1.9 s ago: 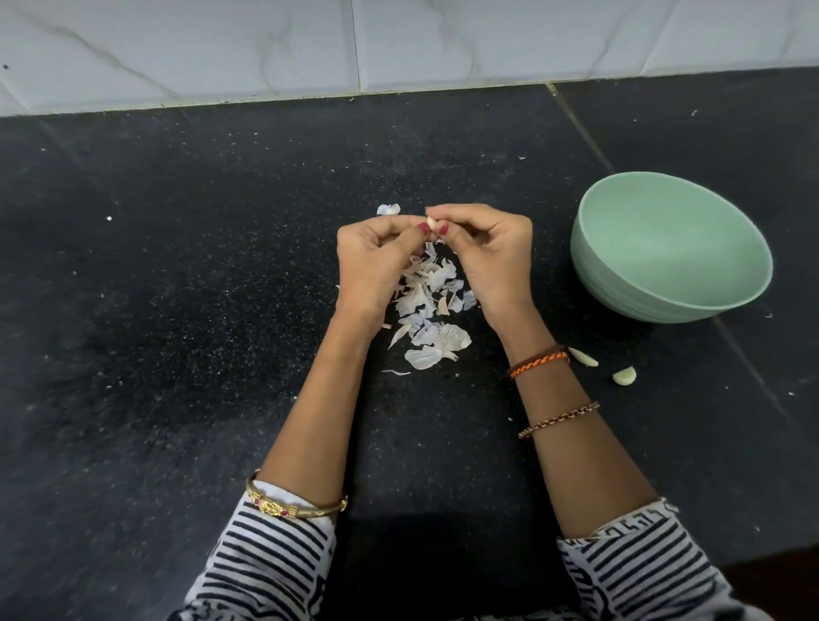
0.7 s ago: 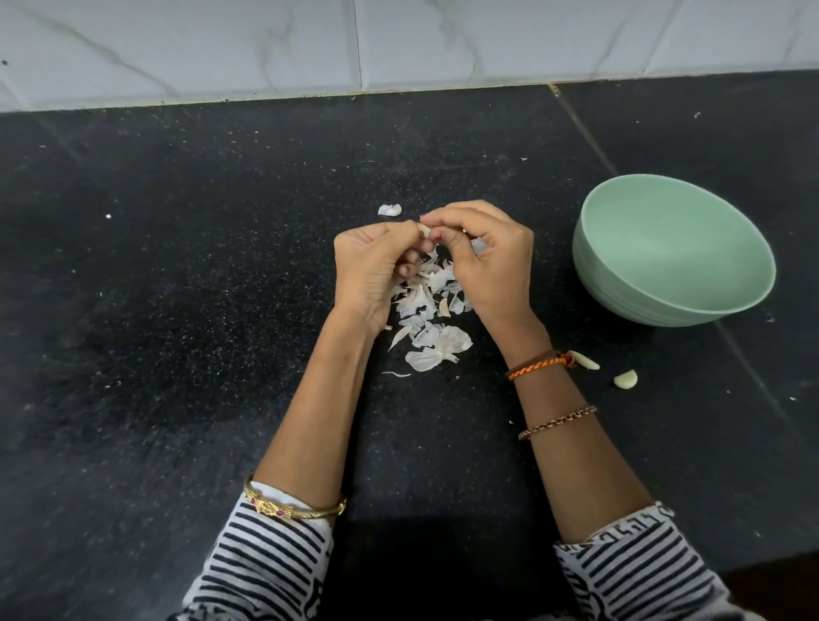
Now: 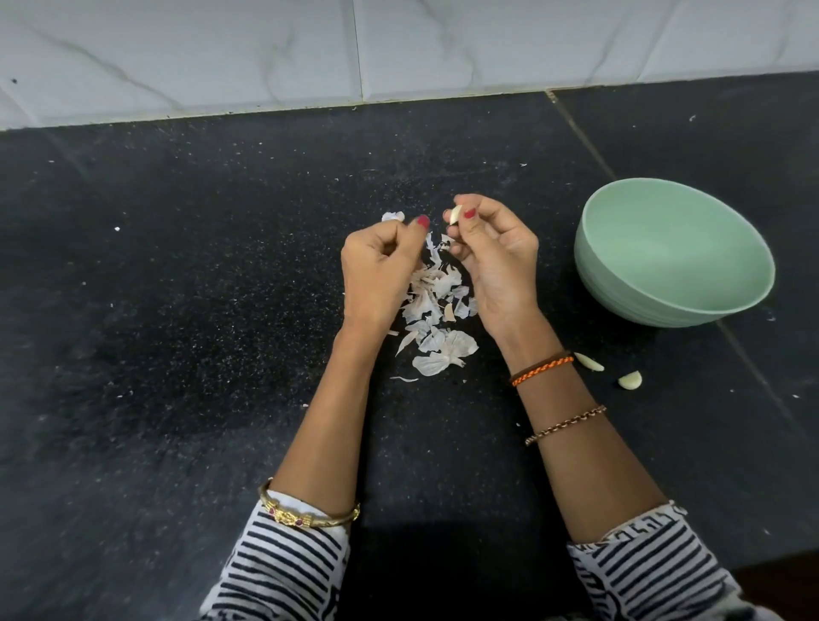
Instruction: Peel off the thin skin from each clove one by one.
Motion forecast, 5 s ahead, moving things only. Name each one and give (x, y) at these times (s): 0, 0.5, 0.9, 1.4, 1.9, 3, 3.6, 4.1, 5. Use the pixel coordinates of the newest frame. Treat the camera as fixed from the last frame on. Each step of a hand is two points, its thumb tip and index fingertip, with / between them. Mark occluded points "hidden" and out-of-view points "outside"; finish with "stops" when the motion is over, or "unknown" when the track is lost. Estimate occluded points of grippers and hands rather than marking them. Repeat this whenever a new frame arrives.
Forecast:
small garlic clove: (456, 214) (443, 218) (426, 222) (429, 236) (466, 239) (614, 373) stops
left hand: (418, 221)/(417, 267) (430, 223)/(431, 203) (411, 219)/(419, 225) (415, 213)/(413, 252) (419, 223)/(426, 248) (428, 278)/(446, 259) (398, 255)/(405, 235) (350, 250)/(368, 214) (352, 241)/(371, 217)
right hand: (455, 213)/(453, 202) (445, 226)/(450, 214) (466, 207)/(449, 210) (432, 222)/(429, 217) (477, 242)/(470, 225) (624, 384)/(616, 353) (479, 269)/(473, 271) (443, 264)/(430, 261) (423, 249)/(415, 241)

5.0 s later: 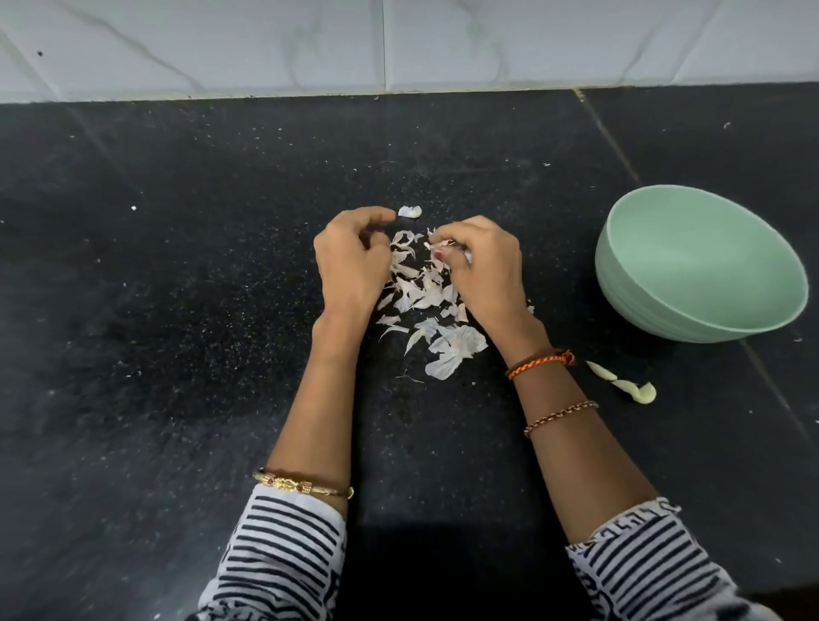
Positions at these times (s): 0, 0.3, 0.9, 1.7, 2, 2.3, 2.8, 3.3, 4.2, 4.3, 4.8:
small garlic clove: (436, 246) (431, 235) (444, 234) (442, 218) (442, 218) (442, 216) (443, 218) (442, 222) (453, 213) (446, 215) (443, 220)
left hand: (367, 234)/(388, 210) (408, 226)/(416, 210) (438, 233)/(440, 220) (427, 226)/(434, 203) (430, 226)/(425, 195) (435, 226)/(426, 194) (432, 222)/(438, 205) (439, 227)/(446, 220) (428, 219)/(430, 233) (439, 221)/(440, 214) (431, 227)/(427, 212)
right hand: (439, 246)/(431, 237) (443, 236)/(433, 221) (453, 232)/(449, 214) (454, 219)/(451, 205) (454, 222)/(452, 199) (455, 220)/(451, 205) (454, 220)/(452, 206) (453, 221)/(448, 211) (456, 221)/(454, 202) stops

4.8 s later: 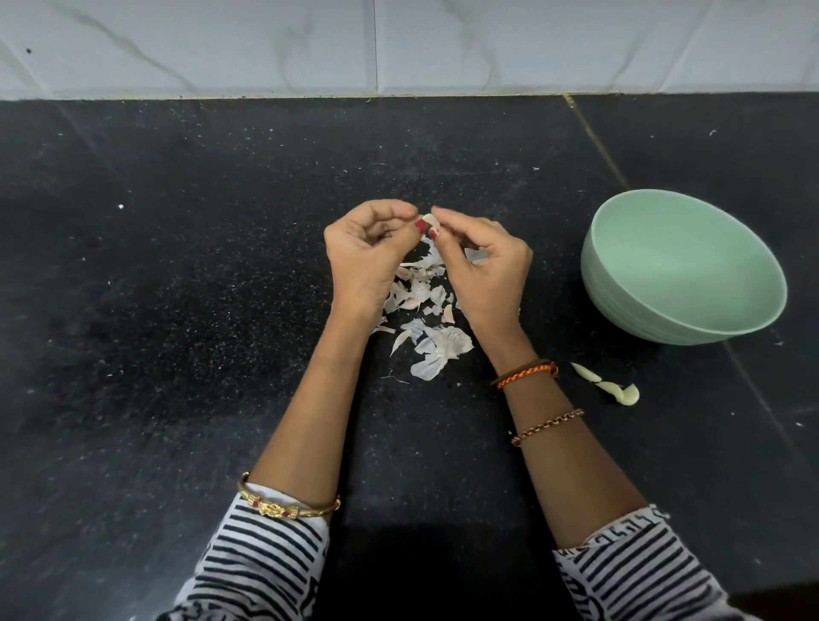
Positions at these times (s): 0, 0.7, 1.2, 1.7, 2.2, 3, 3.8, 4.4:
left hand: (419, 228)/(414, 213) (422, 219)/(431, 212) (426, 238)/(431, 241) (434, 230)/(421, 240) (426, 217)/(419, 250) (432, 227)/(435, 229) (433, 221)/(440, 215) (435, 229)/(446, 226)
right hand: (437, 225)/(438, 204) (450, 221)/(456, 192) (444, 232)/(437, 216) (435, 227)/(434, 209) (446, 220)/(448, 192) (439, 224)/(437, 211) stops

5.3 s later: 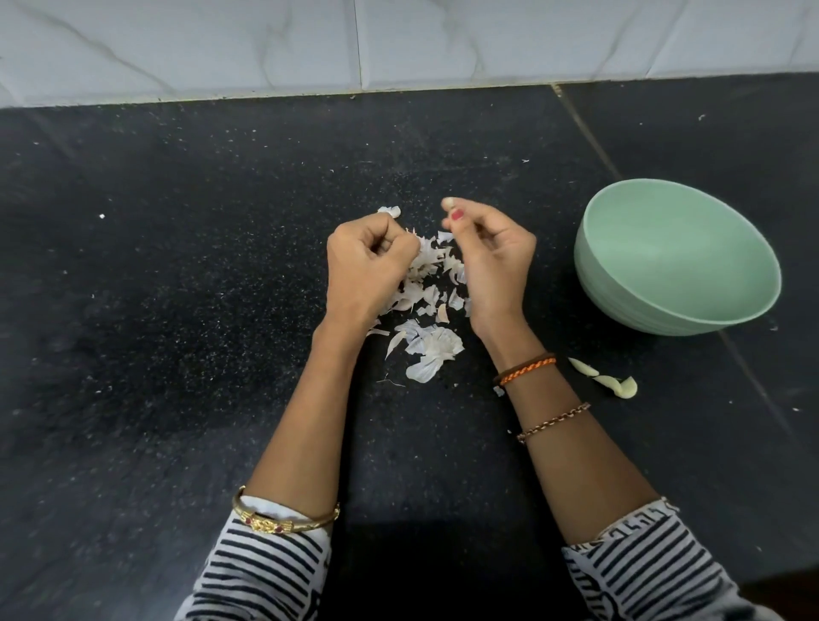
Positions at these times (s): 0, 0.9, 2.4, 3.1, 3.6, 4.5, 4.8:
small garlic clove: (449, 205) (424, 230) (431, 231) (422, 249) (438, 226) (428, 219) (427, 220)
left hand: (411, 234)/(400, 265) (409, 229)/(414, 227) (423, 221)/(430, 214) (401, 217)/(409, 232) (428, 222)/(437, 217) (416, 219)/(423, 225) (418, 216)/(422, 221)
right hand: (453, 214)/(446, 197) (433, 225)/(426, 222) (440, 223)/(427, 222) (421, 236)/(411, 242) (446, 216)/(435, 211) (446, 211)/(442, 207) (433, 212)/(427, 210)

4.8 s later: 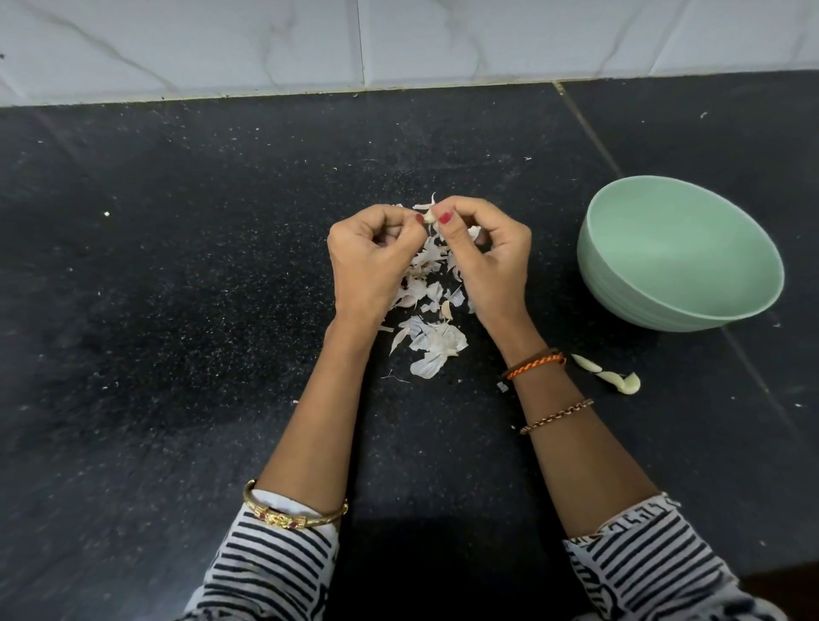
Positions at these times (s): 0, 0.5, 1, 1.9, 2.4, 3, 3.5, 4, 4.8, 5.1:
small garlic clove: (431, 216) (463, 210) (441, 219) (445, 210) (437, 212) (442, 216) (442, 220) (441, 229) (440, 229) (434, 232)
left hand: (422, 213)/(426, 218) (420, 228)/(428, 239) (434, 212)/(430, 215) (413, 218)/(415, 225) (434, 215)/(437, 202) (434, 219)/(439, 215) (434, 220)/(436, 214) (430, 232)/(431, 238) (435, 224)/(429, 226) (432, 239)/(428, 242)
right hand: (437, 209)/(430, 207) (473, 203)/(457, 196) (448, 216)/(442, 202) (458, 204)/(454, 194) (434, 221)/(447, 206) (448, 217)/(456, 188) (445, 220)/(444, 209) (438, 227)/(440, 217) (440, 225)/(440, 218) (436, 229)/(435, 226)

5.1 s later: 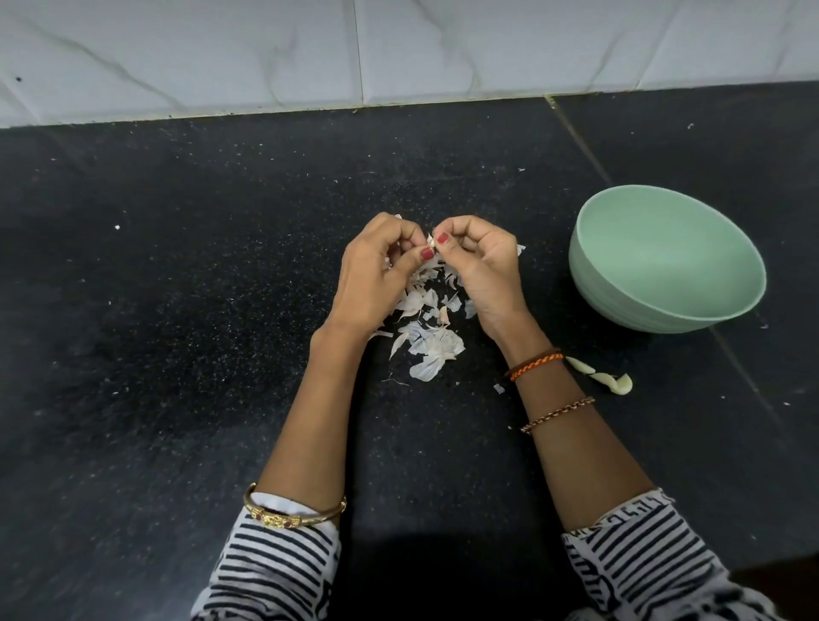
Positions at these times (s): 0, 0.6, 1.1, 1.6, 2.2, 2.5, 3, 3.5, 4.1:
small garlic clove: (431, 241) (441, 248) (487, 278) (537, 329) (597, 391) stops
garlic piece with papery stem: hidden hidden hidden hidden hidden hidden (391, 275) (409, 238) (427, 239)
left hand: (429, 247)/(425, 250) (438, 258)/(432, 260) (419, 257)/(413, 290) (408, 289)/(438, 259) (396, 276)/(420, 238) (359, 270)/(392, 224) (346, 250)/(361, 219) (386, 233)/(394, 220) (409, 238)/(413, 227)
right hand: (433, 238)/(432, 235) (444, 244)/(439, 242) (495, 267)/(483, 268) (581, 347)/(575, 328) (532, 313)/(516, 297) (449, 266)/(432, 250) (386, 267)/(380, 253) (418, 237)/(409, 228) (433, 236)/(434, 209)

